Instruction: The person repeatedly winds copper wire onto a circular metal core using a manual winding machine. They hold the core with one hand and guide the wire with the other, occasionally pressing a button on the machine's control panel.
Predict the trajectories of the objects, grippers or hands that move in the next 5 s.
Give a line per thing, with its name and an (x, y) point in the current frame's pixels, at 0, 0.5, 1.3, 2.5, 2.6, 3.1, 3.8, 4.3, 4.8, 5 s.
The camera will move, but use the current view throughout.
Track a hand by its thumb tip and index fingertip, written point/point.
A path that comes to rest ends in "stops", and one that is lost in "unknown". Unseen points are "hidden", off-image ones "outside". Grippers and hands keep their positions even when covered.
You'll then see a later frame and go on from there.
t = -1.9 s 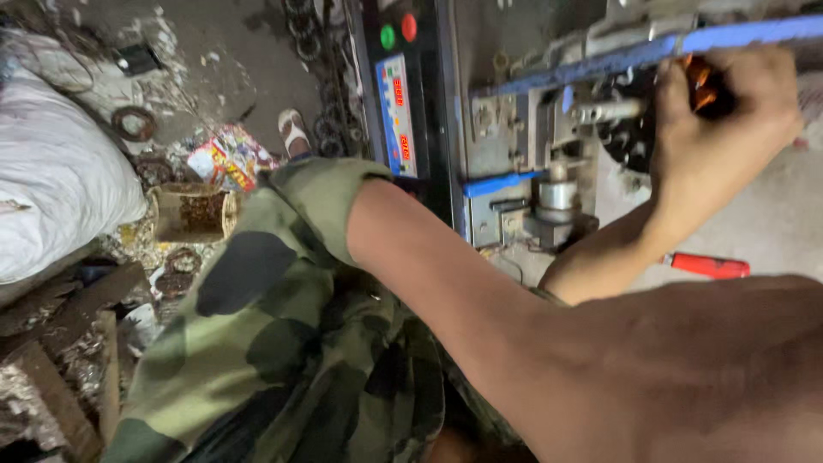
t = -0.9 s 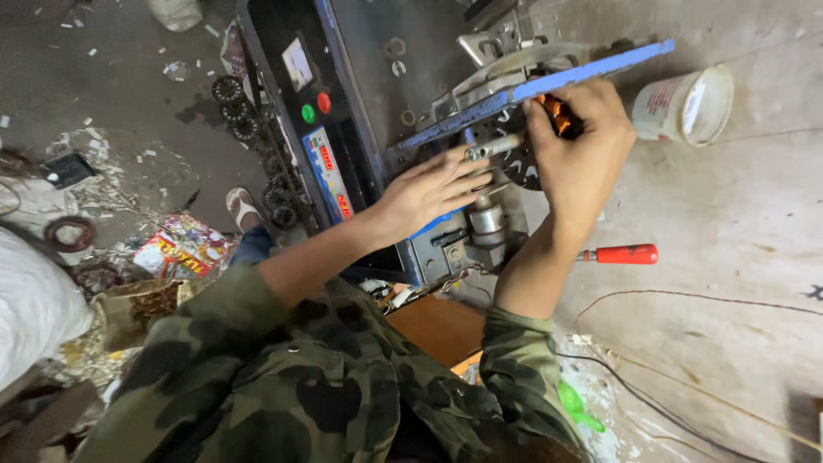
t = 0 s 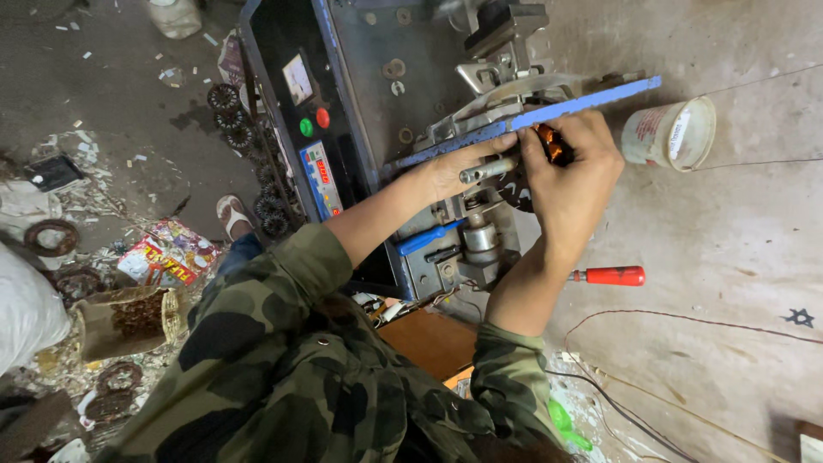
round metal stator core with copper coils and shaft: (530, 162) (528, 161) (527, 155) (519, 160) (522, 164) (521, 164) (515, 161) (507, 164) stops
perforated metal winding arm: hidden hidden hidden hidden hidden outside outside outside (632, 12) (632, 12)
left hand: (505, 143)/(515, 129) (508, 141)/(521, 128) (512, 130)/(527, 118) (491, 148)/(506, 138) (466, 171)/(483, 157) (421, 21)/(437, 15) outside outside (466, 189)/(465, 129) (479, 197)/(477, 135)
right hand: (528, 132)/(545, 113) (528, 132)/(545, 114) (526, 126)/(544, 110) (521, 131)/(538, 114) (520, 134)/(538, 117) (513, 134)/(529, 117) (512, 131)/(527, 111) (509, 136)/(523, 114) (511, 138)/(527, 115) (514, 139)/(529, 116)

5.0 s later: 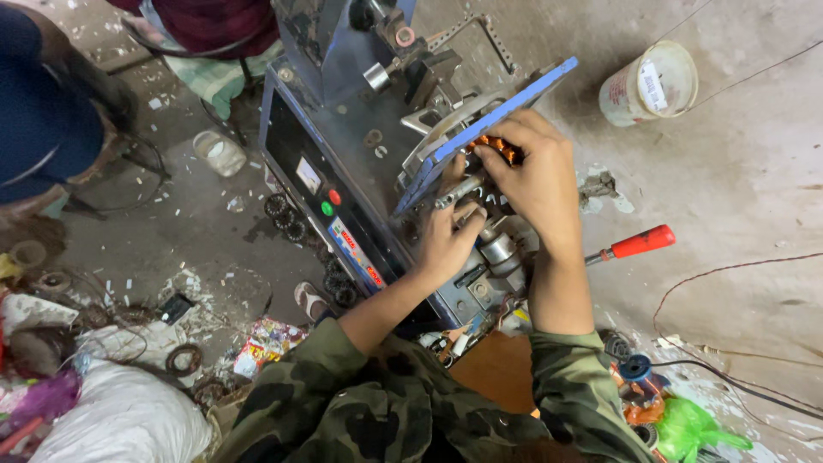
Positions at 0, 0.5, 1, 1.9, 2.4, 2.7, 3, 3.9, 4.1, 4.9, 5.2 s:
round metal stator core with copper coils and shaft: (489, 175) (504, 176) (499, 187) (518, 185) (519, 172) (528, 162) (528, 159) (528, 157) (523, 157) (504, 159) (504, 167)
left hand: (483, 211)/(459, 159) (493, 208)/(476, 161) (484, 210)/(481, 167) (484, 168)/(520, 153) (484, 148)/(499, 139) (488, 145)/(507, 136) (493, 141)/(510, 132) (490, 155)/(505, 146) (438, 227)/(444, 220) (358, 236)/(356, 222) (453, 202)/(469, 180)
right hand: (483, 152)/(487, 128) (497, 171)/(517, 134) (491, 183)/(503, 154) (519, 176)/(526, 160) (508, 152)/(512, 139) (513, 138)/(517, 124) (510, 133)/(515, 122) (511, 132)/(520, 118) (515, 132)/(521, 120) (496, 136)/(502, 121) (495, 142)/(499, 121)

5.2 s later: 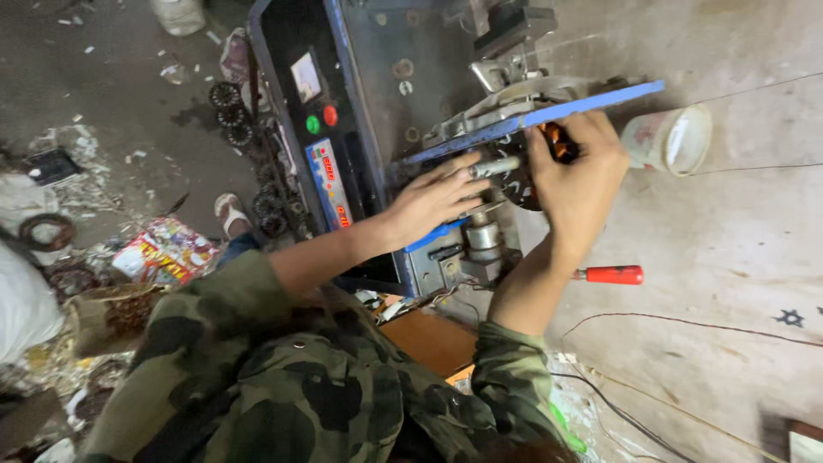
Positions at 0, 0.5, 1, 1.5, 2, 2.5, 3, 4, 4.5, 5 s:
left hand: (455, 175)/(476, 159) (511, 137)/(515, 120) (510, 147)/(520, 125) (511, 137)/(522, 128) (501, 126)/(511, 107) (503, 127)/(507, 110) (501, 142)/(509, 129) (498, 132)/(503, 118) (504, 141)/(510, 127) (506, 138)/(512, 123)

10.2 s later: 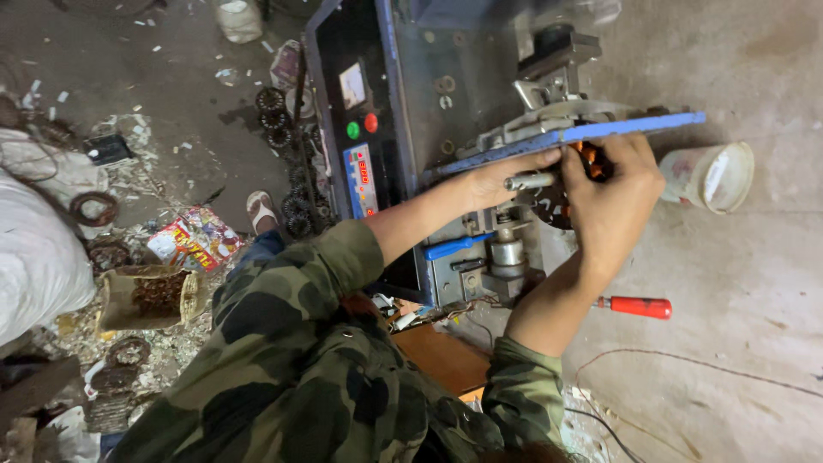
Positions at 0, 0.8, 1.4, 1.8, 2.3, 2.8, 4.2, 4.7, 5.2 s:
round metal stator core with copper coils and shaft: (568, 180) (569, 177) (569, 179) (565, 179) (566, 178) (558, 176) (553, 180) (550, 201) (536, 200)
perforated metal winding arm: hidden hidden hidden hidden (472, 27) (493, 9) stops
left hand: (548, 157)/(559, 143) (552, 153)/(563, 138) (550, 152)/(558, 138) (499, 202)/(517, 196) (393, 97)/(406, 100) (450, 10)/(488, 21) (533, 198)/(527, 148) (520, 218)/(539, 175) (519, 221)/(516, 168)
right hand: (570, 154)/(589, 135) (569, 151)/(589, 128) (569, 152)/(588, 132) (567, 153)/(586, 135) (561, 155)/(579, 133) (557, 149)/(573, 127) (558, 159)/(577, 134) (547, 199)/(580, 196) (540, 197)/(576, 180)

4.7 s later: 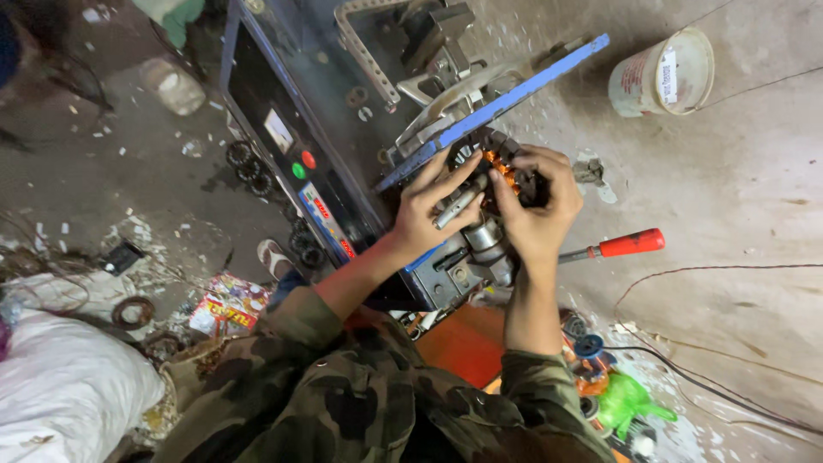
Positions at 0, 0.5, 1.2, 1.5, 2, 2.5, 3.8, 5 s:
round metal stator core with copper coils and shaft: (499, 172) (488, 174) (529, 167) (529, 150) (527, 135) (530, 134) (507, 151) (505, 139)
left hand: (478, 198)/(476, 152) (481, 200)/(455, 151) (480, 138)/(506, 119) (484, 120)/(510, 106) (488, 109)/(509, 98) (470, 172)/(490, 162) (379, 187)/(395, 179) (483, 118)/(492, 98)
right hand: (496, 171)/(525, 157) (491, 170)/(516, 142) (527, 139)/(540, 120) (526, 121)/(534, 101) (527, 105)/(531, 88) (519, 102)/(529, 83) (499, 118)/(512, 102) (496, 121)/(499, 101)

